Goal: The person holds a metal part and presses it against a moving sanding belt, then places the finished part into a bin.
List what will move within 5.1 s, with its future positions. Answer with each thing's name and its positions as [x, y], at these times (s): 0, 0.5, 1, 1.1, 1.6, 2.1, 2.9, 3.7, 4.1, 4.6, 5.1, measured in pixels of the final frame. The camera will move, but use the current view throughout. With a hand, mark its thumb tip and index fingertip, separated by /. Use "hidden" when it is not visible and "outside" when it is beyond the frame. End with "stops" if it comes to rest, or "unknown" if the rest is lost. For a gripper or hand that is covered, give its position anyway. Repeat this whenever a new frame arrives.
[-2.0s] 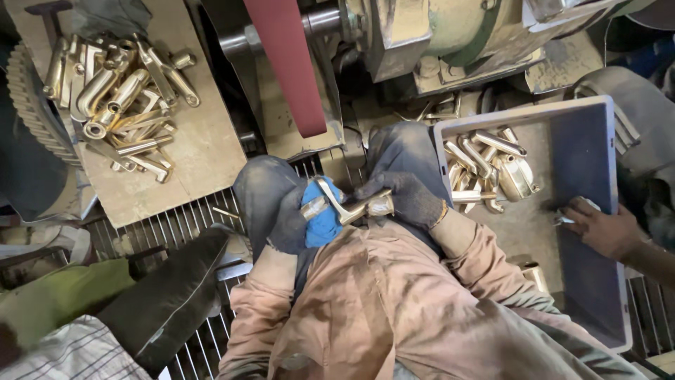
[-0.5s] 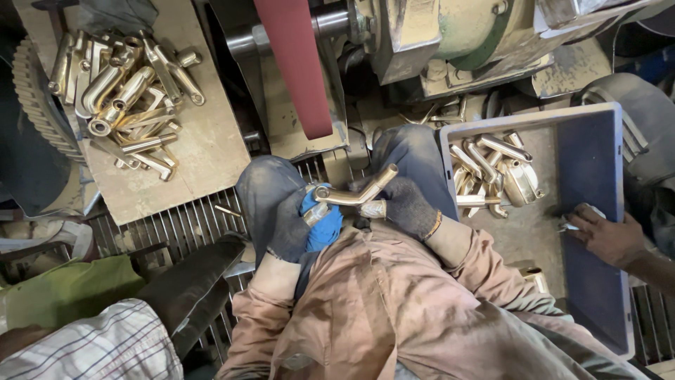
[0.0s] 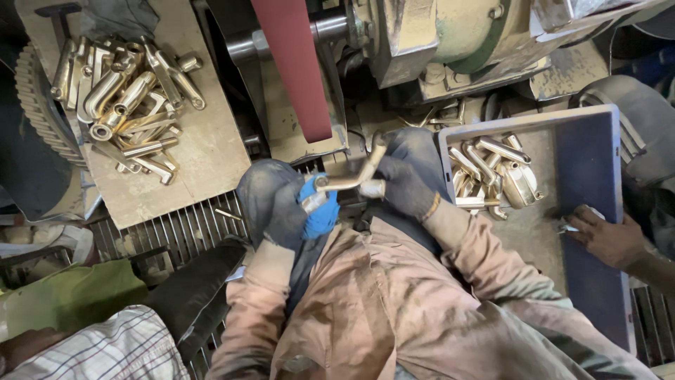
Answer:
bent brass lever handle: [361, 178] [356, 141] [351, 138] [351, 137] [345, 136] [343, 133] [337, 141] [339, 140] [349, 177] [345, 176] [337, 143]
left hand: [320, 197]/[324, 182] [322, 155]/[327, 152] [320, 156]/[325, 152] [322, 159]/[325, 150] [316, 160]/[318, 153] [314, 152]/[326, 154] [309, 159]/[309, 151] [304, 156]/[313, 157] [327, 205]/[323, 185] [324, 204]/[319, 185] [312, 165]/[308, 153]
right hand: [363, 188]/[357, 169] [354, 142]/[350, 140] [351, 141]/[345, 131] [351, 140]/[346, 131] [344, 138]/[339, 126] [343, 134]/[343, 140] [339, 146]/[334, 130] [341, 140]/[337, 143] [360, 180]/[354, 160] [355, 182]/[347, 161] [340, 145]/[333, 129]

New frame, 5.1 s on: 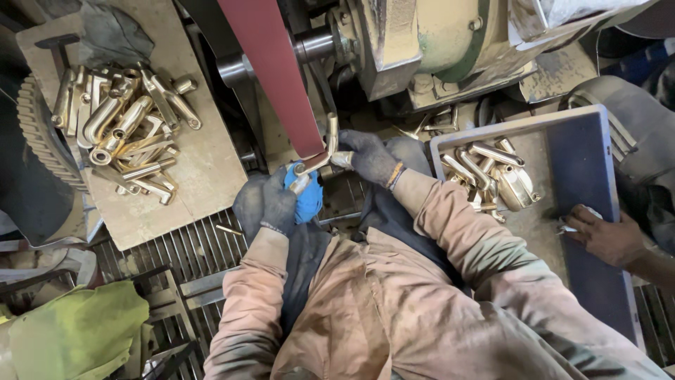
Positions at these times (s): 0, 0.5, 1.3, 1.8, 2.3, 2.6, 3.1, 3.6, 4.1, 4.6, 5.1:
bent brass lever handle: [330, 154] [332, 151] [474, 175] [499, 176] hidden hidden hidden hidden hidden hidden hidden
bent brass lever handle: [152, 187] [152, 187] [152, 187] [152, 187] [152, 187] [152, 187] [152, 187] [152, 187] [147, 183] [163, 191] [172, 196]
left hand: [306, 177]/[302, 165] [307, 172]/[306, 166] [333, 199]/[332, 188] [332, 195]/[334, 189] [298, 202]/[298, 195] [239, 213]/[238, 205] [194, 221]/[188, 215] [172, 193]/[162, 194] [170, 183]/[163, 189] [192, 192]/[184, 200] [201, 198]/[189, 207]
right hand: [333, 156]/[325, 142] [332, 152]/[327, 140] [477, 174]/[465, 174] [514, 175]/[507, 173] [412, 177]/[405, 165] [383, 181]/[382, 165] [385, 180]/[384, 164] [390, 171]/[385, 158] [392, 170]/[389, 158] stops

